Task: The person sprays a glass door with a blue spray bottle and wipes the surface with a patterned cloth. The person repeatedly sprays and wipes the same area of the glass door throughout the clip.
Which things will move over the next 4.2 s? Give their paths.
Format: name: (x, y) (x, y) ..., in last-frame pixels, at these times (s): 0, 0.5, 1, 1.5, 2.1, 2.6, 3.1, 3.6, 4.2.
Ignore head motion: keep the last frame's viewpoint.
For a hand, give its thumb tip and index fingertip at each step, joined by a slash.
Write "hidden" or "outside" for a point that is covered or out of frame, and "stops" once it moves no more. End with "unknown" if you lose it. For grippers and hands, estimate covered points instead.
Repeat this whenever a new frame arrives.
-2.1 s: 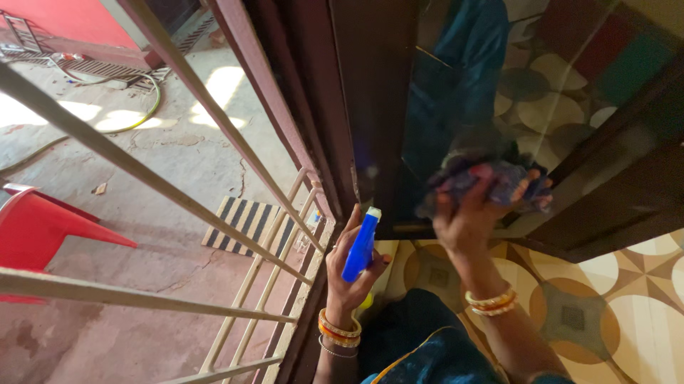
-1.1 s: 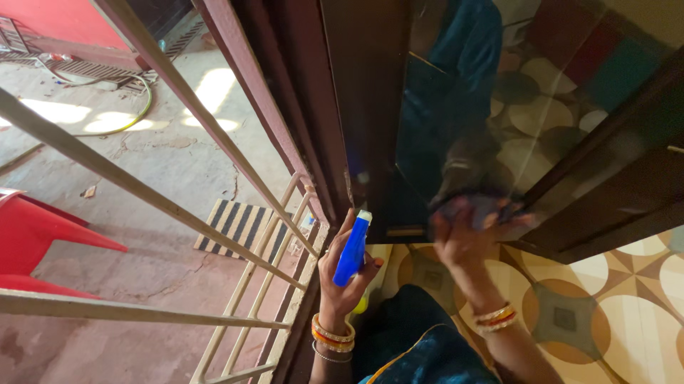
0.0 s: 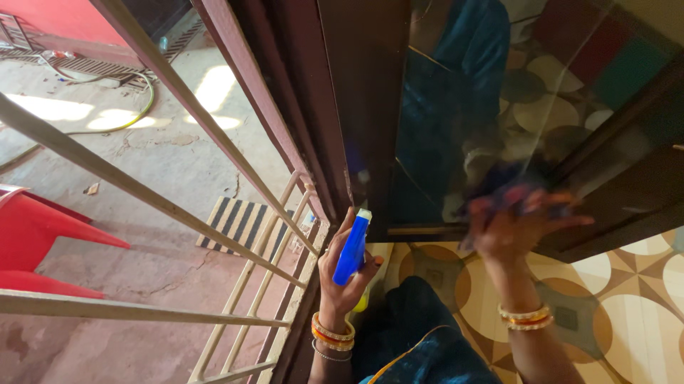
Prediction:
dark patterned cloth: (515, 206) (449, 217) (478, 180) (513, 201) (478, 217) (422, 210) (495, 164) (502, 188) (451, 217)
right hand: (486, 206)/(523, 183) (405, 225)/(427, 201) (440, 192)/(484, 151) (483, 199)/(515, 165) (454, 218)/(482, 187) (398, 225)/(413, 196) (463, 189)/(492, 166) (456, 213)/(483, 173) (418, 223)/(435, 209)

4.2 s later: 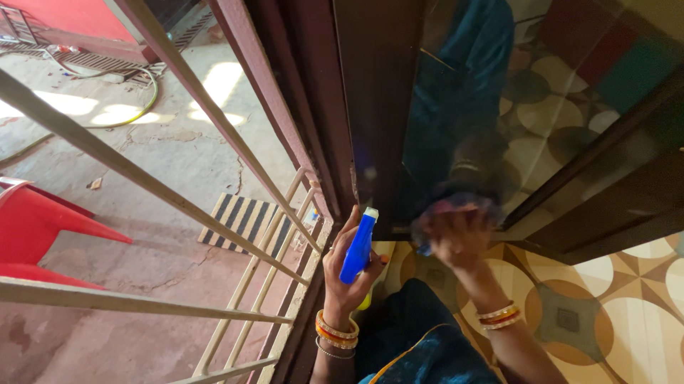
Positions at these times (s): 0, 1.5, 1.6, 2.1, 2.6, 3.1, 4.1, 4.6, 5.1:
blue spray bottle: (358, 249) (362, 246) (364, 245) (361, 248) (363, 250) (360, 248) (374, 251) (366, 252) (380, 248)
dark patterned cloth: (456, 217) (439, 219) (466, 216) (429, 209) (464, 194) (463, 226) (423, 242) (469, 247) (431, 233)
left hand: (381, 257)/(369, 227) (380, 257)/(371, 223) (381, 257)/(372, 226) (379, 258)/(371, 225) (383, 261)/(372, 229) (381, 259)/(371, 227) (389, 260)/(381, 227) (387, 259)/(374, 233) (395, 262)/(383, 228)
right hand: (423, 222)/(440, 208) (405, 228)/(415, 212) (428, 225)/(446, 207) (390, 224)/(399, 204) (428, 211)/(461, 184) (429, 236)/(445, 217) (400, 257)/(402, 242) (455, 246)/(457, 237) (414, 248)/(414, 235)

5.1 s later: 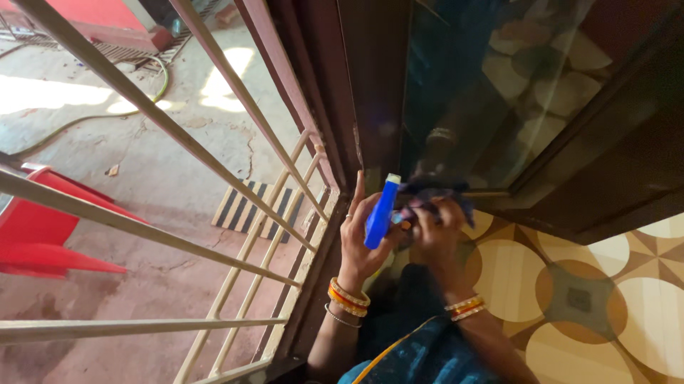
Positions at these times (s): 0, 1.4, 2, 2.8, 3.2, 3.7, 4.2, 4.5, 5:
dark patterned cloth: (433, 203) (410, 184) (404, 185) (401, 184) (420, 209) (425, 206) (472, 206) (426, 202) (451, 206)
right hand: (416, 219)/(416, 205) (382, 194)/(386, 186) (385, 197)/(384, 189) (386, 205)/(387, 185) (402, 220)/(396, 209) (387, 219)/(393, 205) (467, 200)/(476, 195) (410, 216)/(414, 208) (447, 211)/(450, 200)

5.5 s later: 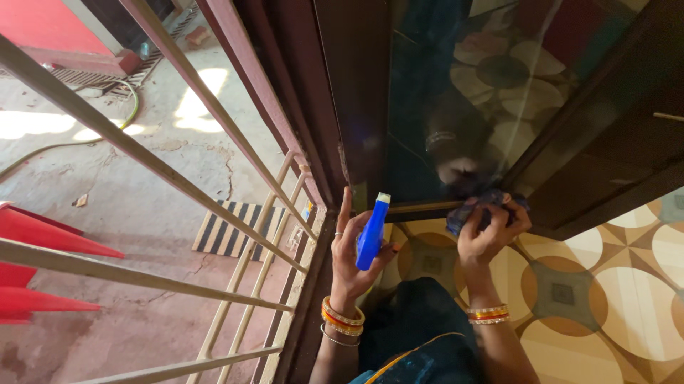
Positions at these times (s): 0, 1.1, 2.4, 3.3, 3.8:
dark patterned cloth: (486, 211) (572, 114) (530, 90) (469, 104) (506, 120)
right hand: (484, 209)/(491, 204) (534, 119)/(603, 90) (458, 113)/(500, 54) (399, 130)/(409, 85) (451, 129)/(480, 82)

